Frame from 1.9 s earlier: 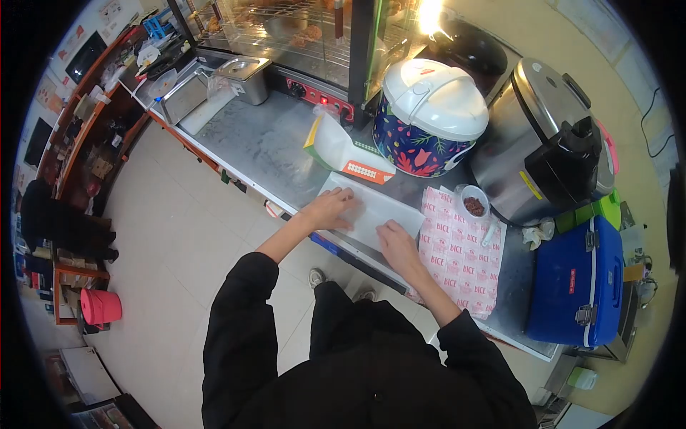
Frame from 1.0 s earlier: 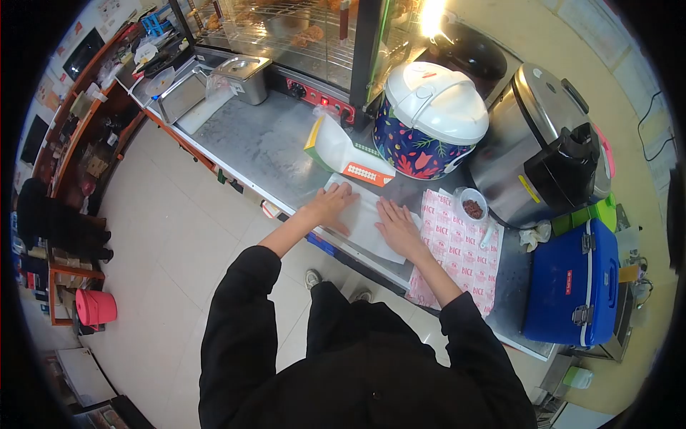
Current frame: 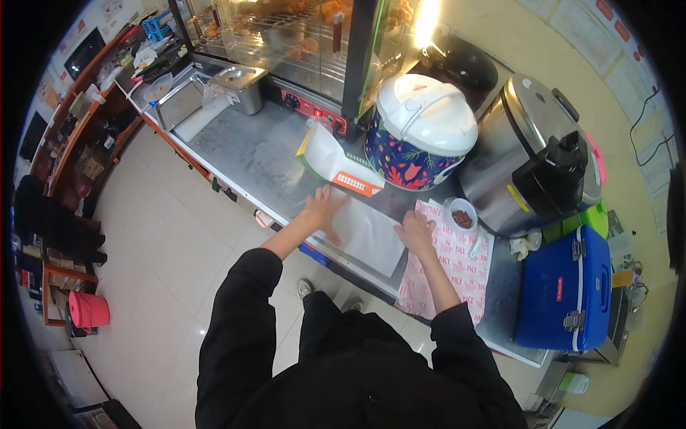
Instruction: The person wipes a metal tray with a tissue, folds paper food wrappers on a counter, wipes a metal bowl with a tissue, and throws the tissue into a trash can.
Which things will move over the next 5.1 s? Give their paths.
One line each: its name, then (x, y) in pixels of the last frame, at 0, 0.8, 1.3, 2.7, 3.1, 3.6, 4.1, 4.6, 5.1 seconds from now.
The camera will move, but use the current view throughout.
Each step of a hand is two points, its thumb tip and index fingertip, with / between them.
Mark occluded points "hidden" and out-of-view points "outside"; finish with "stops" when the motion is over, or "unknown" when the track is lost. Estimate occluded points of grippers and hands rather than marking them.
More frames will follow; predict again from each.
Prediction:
white paper sheet: (366, 233) (299, 190) (122, 183) (94, 85) (108, 71) (121, 65) (119, 61) (122, 65) (125, 67)
white, green and orange takeaway box: (336, 163) (315, 169) (122, 177) (118, 79) (132, 67) stops
left hand: (333, 247)/(346, 197) (310, 145)/(313, 143) (119, 195)/(118, 192) (115, 84)/(116, 85) (130, 70)/(132, 69) (125, 71)/(127, 69) (124, 69)/(124, 64) (126, 75)/(128, 73) (130, 77)/(131, 76)
right hand: (397, 228)/(406, 220) (361, 205)/(362, 201) (138, 224)/(144, 226) (107, 82)/(107, 82) (125, 65)/(126, 66) (135, 65)/(137, 65) (126, 69)/(128, 66) (128, 73)/(130, 70) (131, 73)/(131, 74)

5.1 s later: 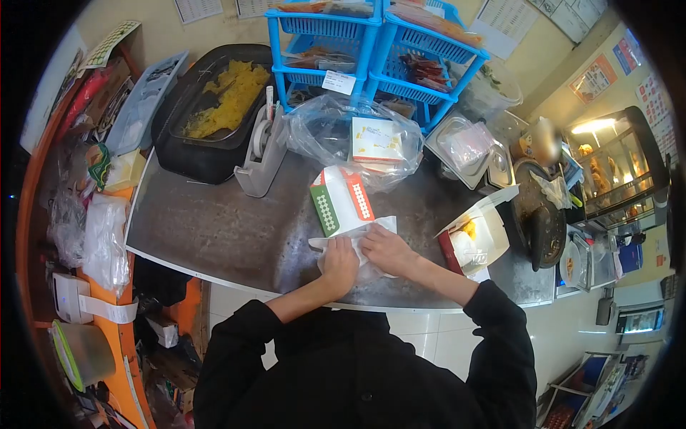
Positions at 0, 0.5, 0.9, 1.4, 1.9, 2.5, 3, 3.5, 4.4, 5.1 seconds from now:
stainless steel bowl: hidden hidden hidden hidden hidden (576, 273) (576, 273) (576, 273) (588, 274) (618, 297)
left hand: (348, 260)/(345, 255) (349, 269)/(342, 255) (361, 274)/(351, 262) (482, 328)/(482, 310) (544, 375)/(548, 361) (591, 365)/(592, 361) (605, 319)/(604, 313) (603, 293)/(602, 290) (594, 277)/(594, 273) (617, 303)/(617, 297)
right hand: (373, 254)/(371, 252) (378, 262)/(376, 256) (363, 264)/(365, 262) (474, 353)/(477, 346) (517, 384)/(517, 380) (501, 416)/(499, 416) (583, 348)/(581, 347) (588, 302)/(587, 300) (585, 281)/(582, 276) (621, 298)/(620, 289)

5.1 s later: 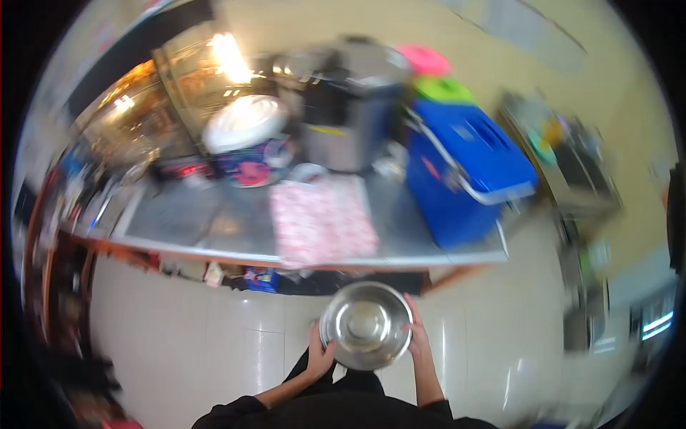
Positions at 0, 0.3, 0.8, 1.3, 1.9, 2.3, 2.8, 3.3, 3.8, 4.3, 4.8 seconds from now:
stainless steel bowl: (366, 325) (246, 336) (138, 323) (142, 226) (100, 267) (80, 278) (71, 265) (56, 289) (45, 280) (41, 283) (39, 280)
left hand: (331, 341)/(323, 321) (228, 363)/(212, 349) (130, 353)/(126, 352) (109, 278)/(112, 276) (97, 280)/(103, 281) (80, 290)/(83, 289) (68, 274)/(70, 278) (55, 288)/(58, 294) (43, 280)/(47, 282) (39, 283)/(42, 285) (38, 280)/(41, 280)
right hand: (399, 331)/(401, 300) (264, 319)/(261, 303) (139, 303)/(142, 299) (144, 241)/(152, 240) (106, 275)/(110, 277) (72, 261)/(70, 257) (55, 262)/(55, 263) (46, 255)/(46, 255) (34, 242)/(34, 242) unknown

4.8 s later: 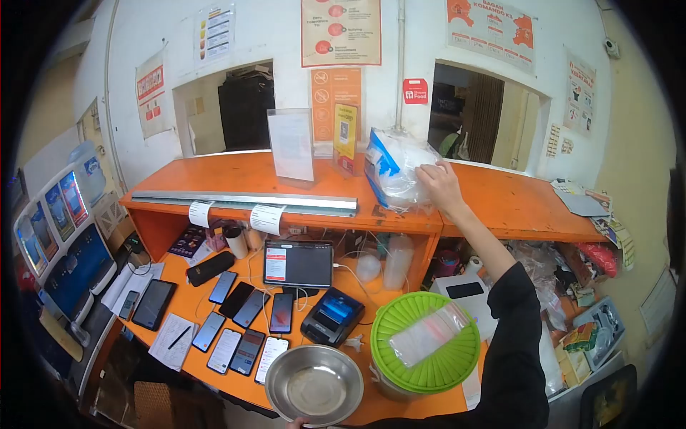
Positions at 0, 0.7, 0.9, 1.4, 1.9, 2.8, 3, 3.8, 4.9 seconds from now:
stainless steel bowl: (314, 385) (320, 390) (318, 392) (316, 400) (338, 406) outside hidden hidden hidden
white tissue: hidden (422, 159) (419, 156) (438, 105) (327, 419) outside hidden hidden hidden
left hand: (308, 415)/(318, 414) (318, 415)/(323, 410) (316, 421)/(320, 413) outside/(313, 423) outside/(320, 428) outside unknown
right hand: (425, 178)/(420, 172) (418, 173)/(418, 172) (418, 169)/(418, 166) (440, 146)/(444, 143) (336, 427)/(328, 421) outside unknown

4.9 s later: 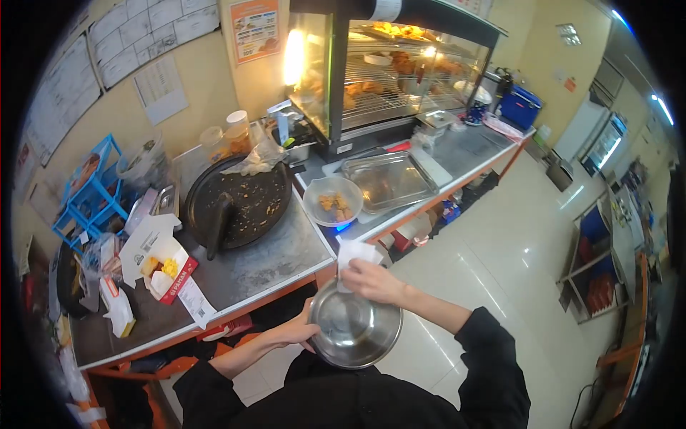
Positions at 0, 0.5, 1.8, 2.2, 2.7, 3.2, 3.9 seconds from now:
stainless steel bowl: (355, 323) (261, 192) (257, 170) (257, 170) (257, 170) hidden hidden
white tissue: (357, 258) (359, 267) (517, 225) (509, 197) (525, 161) (537, 151) (547, 142)
left hand: (324, 330)/(321, 297) (263, 227)/(260, 221) (451, 190)/(450, 194) (457, 173)/(455, 175) (500, 146)/(499, 146) (536, 137)/(536, 137) (542, 126)/(542, 126)
right hand: (357, 288)/(350, 282) (371, 264)/(363, 261) (522, 224)/(519, 222) (510, 198)/(510, 194) (526, 160)/(524, 162) (563, 175)/(558, 175) (546, 141)/(547, 142)

